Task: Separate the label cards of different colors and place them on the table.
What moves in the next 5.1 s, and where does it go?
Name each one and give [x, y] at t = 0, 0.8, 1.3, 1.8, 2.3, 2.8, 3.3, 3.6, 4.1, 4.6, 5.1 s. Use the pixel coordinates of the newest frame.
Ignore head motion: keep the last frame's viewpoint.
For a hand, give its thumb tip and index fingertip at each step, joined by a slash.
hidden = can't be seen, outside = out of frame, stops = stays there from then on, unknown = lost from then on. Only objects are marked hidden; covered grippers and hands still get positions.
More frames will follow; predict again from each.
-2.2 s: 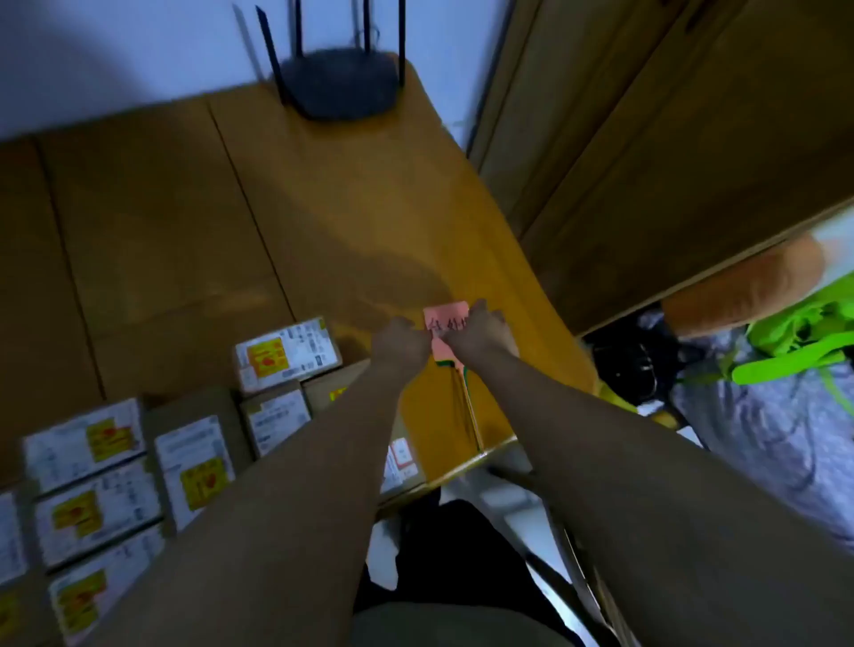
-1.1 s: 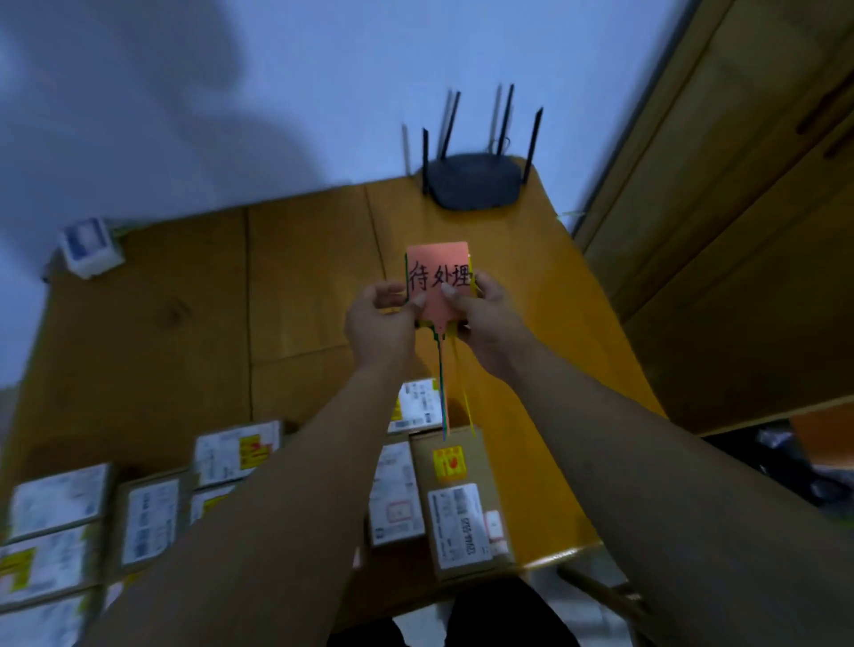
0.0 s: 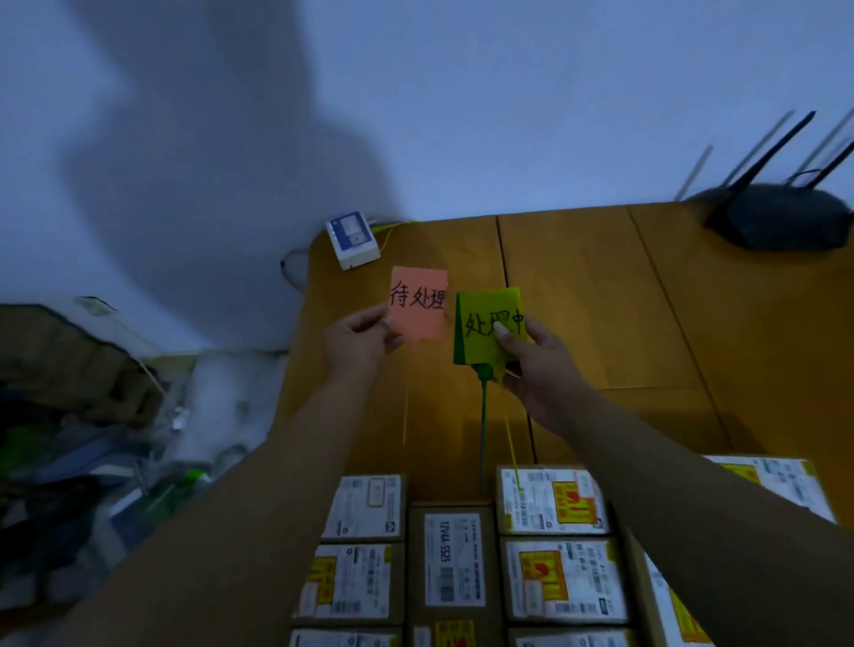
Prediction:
pink label card: [418, 303] [351, 334] [337, 328] stops
yellow label card: [491, 324] [458, 358] [495, 341] [534, 321] [562, 330] [520, 310] [516, 323] stops
green label card: [460, 334] [430, 363] [468, 347] [565, 302] [595, 313] [633, 310] [644, 320] [671, 317] [736, 302] [681, 318] [672, 319]
purple label card: hidden hidden hidden [574, 310] [610, 323] [676, 310] [689, 316] [718, 314] [788, 307] [809, 329] [828, 325]
left hand: [389, 325]/[388, 315] [368, 368]/[355, 345] [442, 346]/[443, 367] [526, 350]/[510, 341] [549, 354]/[536, 343] [515, 339]/[503, 323] [514, 339]/[500, 318] [529, 352]/[524, 326] [712, 325]/[710, 320] [668, 327]/[647, 325] [681, 343]/[670, 323]
right hand: [496, 331]/[493, 320] [457, 358]/[457, 349] [497, 344]/[496, 337] [556, 329]/[553, 315] [599, 328]/[586, 323] [657, 315]/[650, 311] [671, 320]/[666, 314] [700, 316]/[695, 310] [787, 299]/[777, 299] [810, 327]/[810, 321] [835, 326]/outside

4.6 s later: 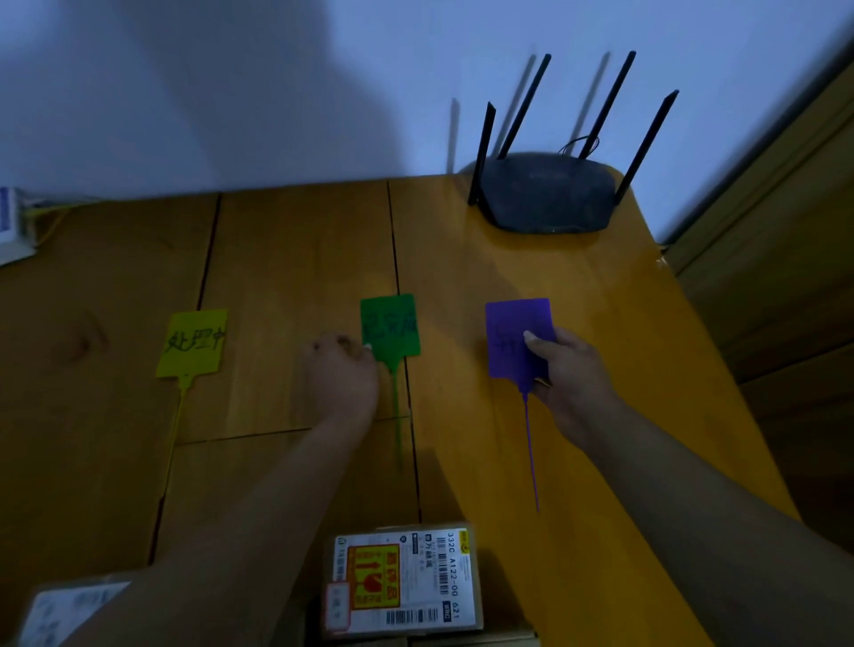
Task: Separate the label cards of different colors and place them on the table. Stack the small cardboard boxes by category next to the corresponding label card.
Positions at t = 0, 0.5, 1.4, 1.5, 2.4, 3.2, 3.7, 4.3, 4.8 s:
purple label card: [519, 337] [561, 327] [563, 316] stops
small box with yellow fragile sticker: [403, 580] [403, 580] [403, 580] [411, 567] [249, 466] outside [214, 537] [203, 427] [189, 424]
left hand: [364, 342]/[350, 338] [390, 360]/[390, 332] [407, 608]/[412, 498] [396, 636]/[392, 508] outside/[56, 431] outside [138, 594]/[164, 525] [169, 446]/[182, 430] [189, 559]/[199, 527]
right hand: [522, 335]/[523, 328] [569, 327]/[589, 328] [426, 474]/[440, 456] [431, 509]/[449, 478] [337, 402]/[365, 214] outside/[252, 645] [214, 562]/[262, 487] [216, 432]/[238, 406] [306, 524]/[336, 479]

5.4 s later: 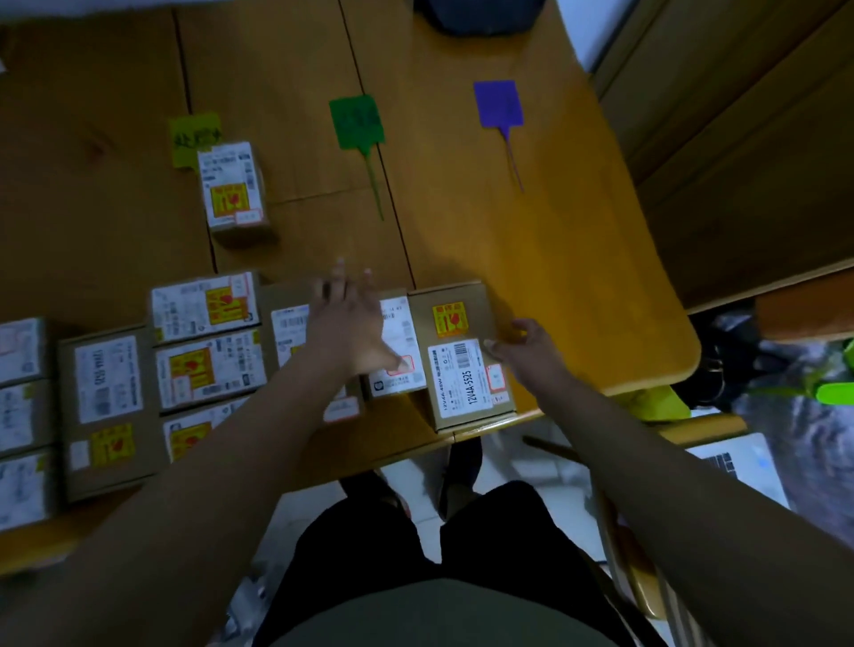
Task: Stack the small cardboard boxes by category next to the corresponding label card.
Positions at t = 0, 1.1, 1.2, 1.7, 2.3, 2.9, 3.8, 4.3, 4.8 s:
small box with white shipping label: [394, 344] [302, 142] [265, 104] [182, 35] [296, 98] [506, 165] [546, 185] [570, 202] [574, 209]
flat brown 12V4A box: [462, 355] [520, 124] [521, 83] [440, 41] [498, 111] [608, 164] [584, 134] stops
left hand: [410, 365]/[367, 271] [301, 131]/[272, 97] [246, 97]/[209, 45] [147, 19]/outside [275, 88]/[247, 18] [501, 158]/[470, 129] [545, 175]/[515, 155] [563, 196]/[561, 175] [557, 200]/[545, 184]
right hand: [483, 342]/[507, 328] [540, 162]/[519, 156] [524, 139]/[510, 115] [451, 117]/[445, 71] [501, 172]/[520, 133] [615, 183]/[626, 187] [599, 141]/[608, 158] [592, 189]/[593, 172] [599, 185]/[604, 174]

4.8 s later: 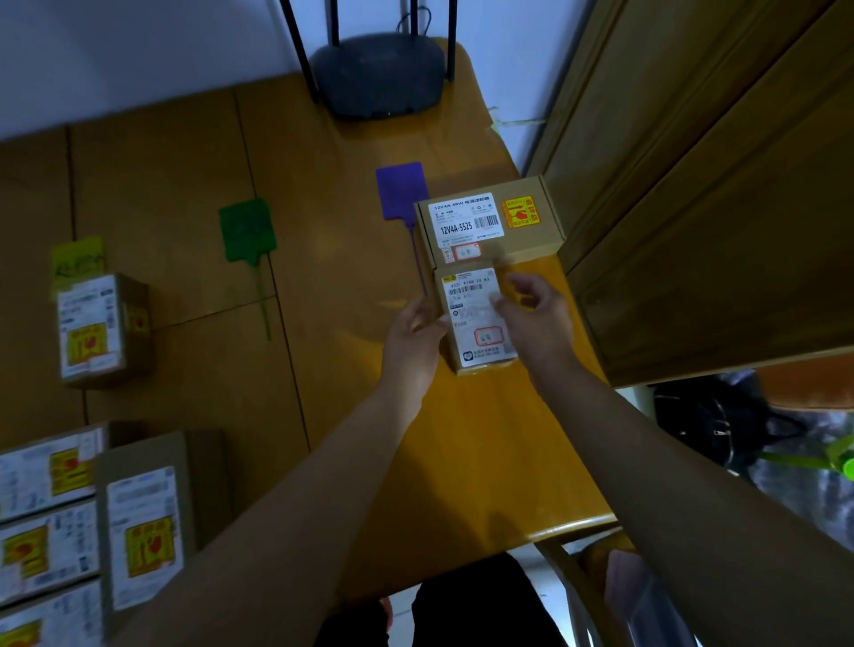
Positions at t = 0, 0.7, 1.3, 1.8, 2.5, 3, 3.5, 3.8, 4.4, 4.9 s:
large brown box with fragile sticker: [147, 534] [147, 534] [165, 524] outside outside [212, 357] [299, 296] stops
small box with yellow fragile sticker: [51, 474] [51, 474] [51, 474] [51, 474] [51, 474] [51, 474] [51, 474] [51, 474] [51, 474] [121, 439]
small box with yellow fragile sticker: [48, 550] [48, 550] [48, 550] [48, 550] [48, 550] [48, 550] [48, 550] [48, 550] [48, 550] [66, 534]
left hand: [446, 316]/[436, 295] [94, 439]/[102, 414] [93, 505]/[111, 478] outside outside [156, 370]/[127, 325] [257, 300]/[250, 282] [211, 309]/[194, 283] [5, 571]/outside [26, 557]/[24, 440]
right hand: [497, 293]/[508, 277] [178, 428]/[209, 399] [159, 499]/[201, 467] outside outside [227, 335]/[251, 298] [314, 276]/[319, 261] [303, 271]/[330, 251] [53, 527]/[133, 452] [107, 483]/[143, 403]

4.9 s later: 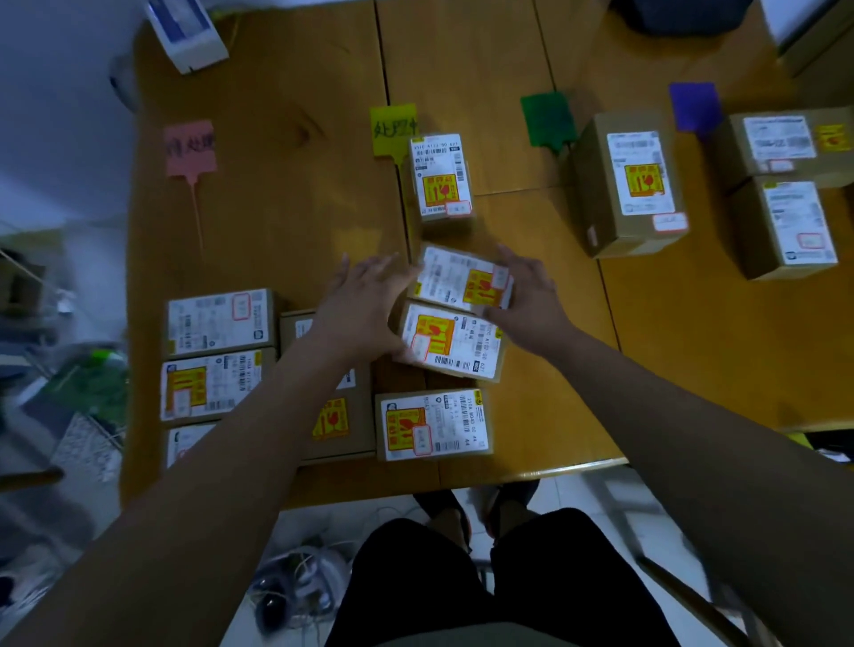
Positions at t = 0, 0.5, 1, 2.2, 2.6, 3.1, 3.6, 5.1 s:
small box with yellow fragile sticker: [463, 280] [521, 294] [562, 283] [539, 231] [618, 224] [802, 144] [698, 192] hidden
small box with yellow fragile sticker: [451, 341] [472, 334] [435, 267] [437, 231] [518, 216] [650, 171] [648, 176] [255, 187]
left hand: [415, 355]/[416, 258] [462, 365]/[436, 278] [481, 300]/[398, 269] [422, 243]/[398, 220] [505, 229]/[475, 205] [645, 178]/[595, 164] [647, 178]/[601, 169] [225, 196]/[232, 198]
right hand: [476, 308]/[503, 248] [523, 327]/[557, 291] [534, 313]/[564, 276] [578, 232]/[562, 220] [661, 227]/[639, 224] [829, 155]/[806, 159] [724, 186]/[708, 200] [263, 180]/[282, 181]

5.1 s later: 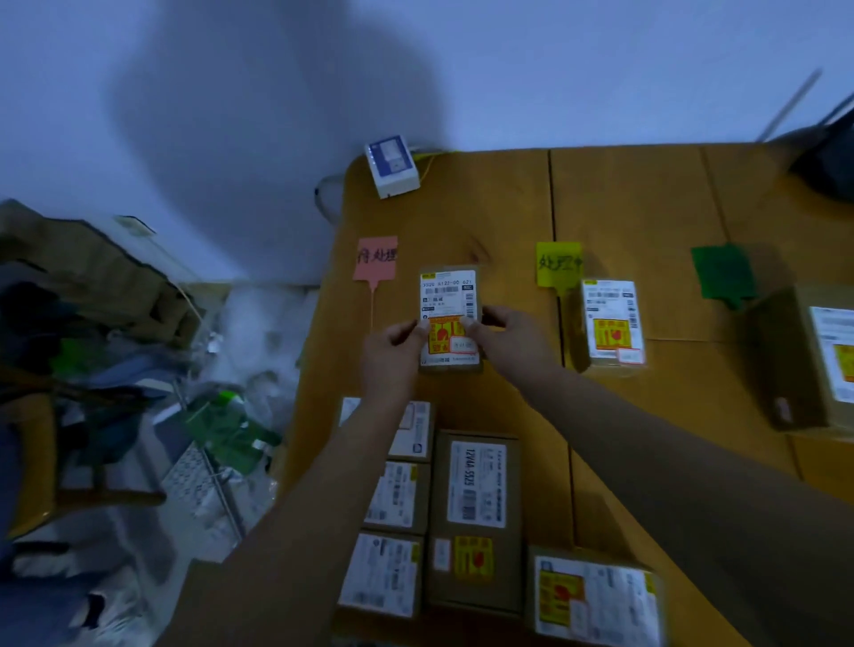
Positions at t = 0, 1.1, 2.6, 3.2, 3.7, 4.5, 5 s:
small box with yellow fragile sticker: [450, 317] [403, 309] stops
small box with yellow fragile sticker: [595, 600] [595, 600] [693, 443] [530, 360] [702, 313] [680, 327] [680, 327]
left hand: [424, 323]/[425, 322] [489, 413]/[485, 387] [646, 449]/[628, 406] [491, 367]/[486, 345] [669, 324]/[664, 301] [577, 340]/[565, 316] [364, 471]/[319, 414]
right hand: [463, 316]/[470, 312] [522, 395]/[533, 376] [739, 446]/[712, 388] [548, 373]/[561, 332] [723, 322]/[723, 311] [707, 323]/[720, 309] [461, 427]/[482, 385]

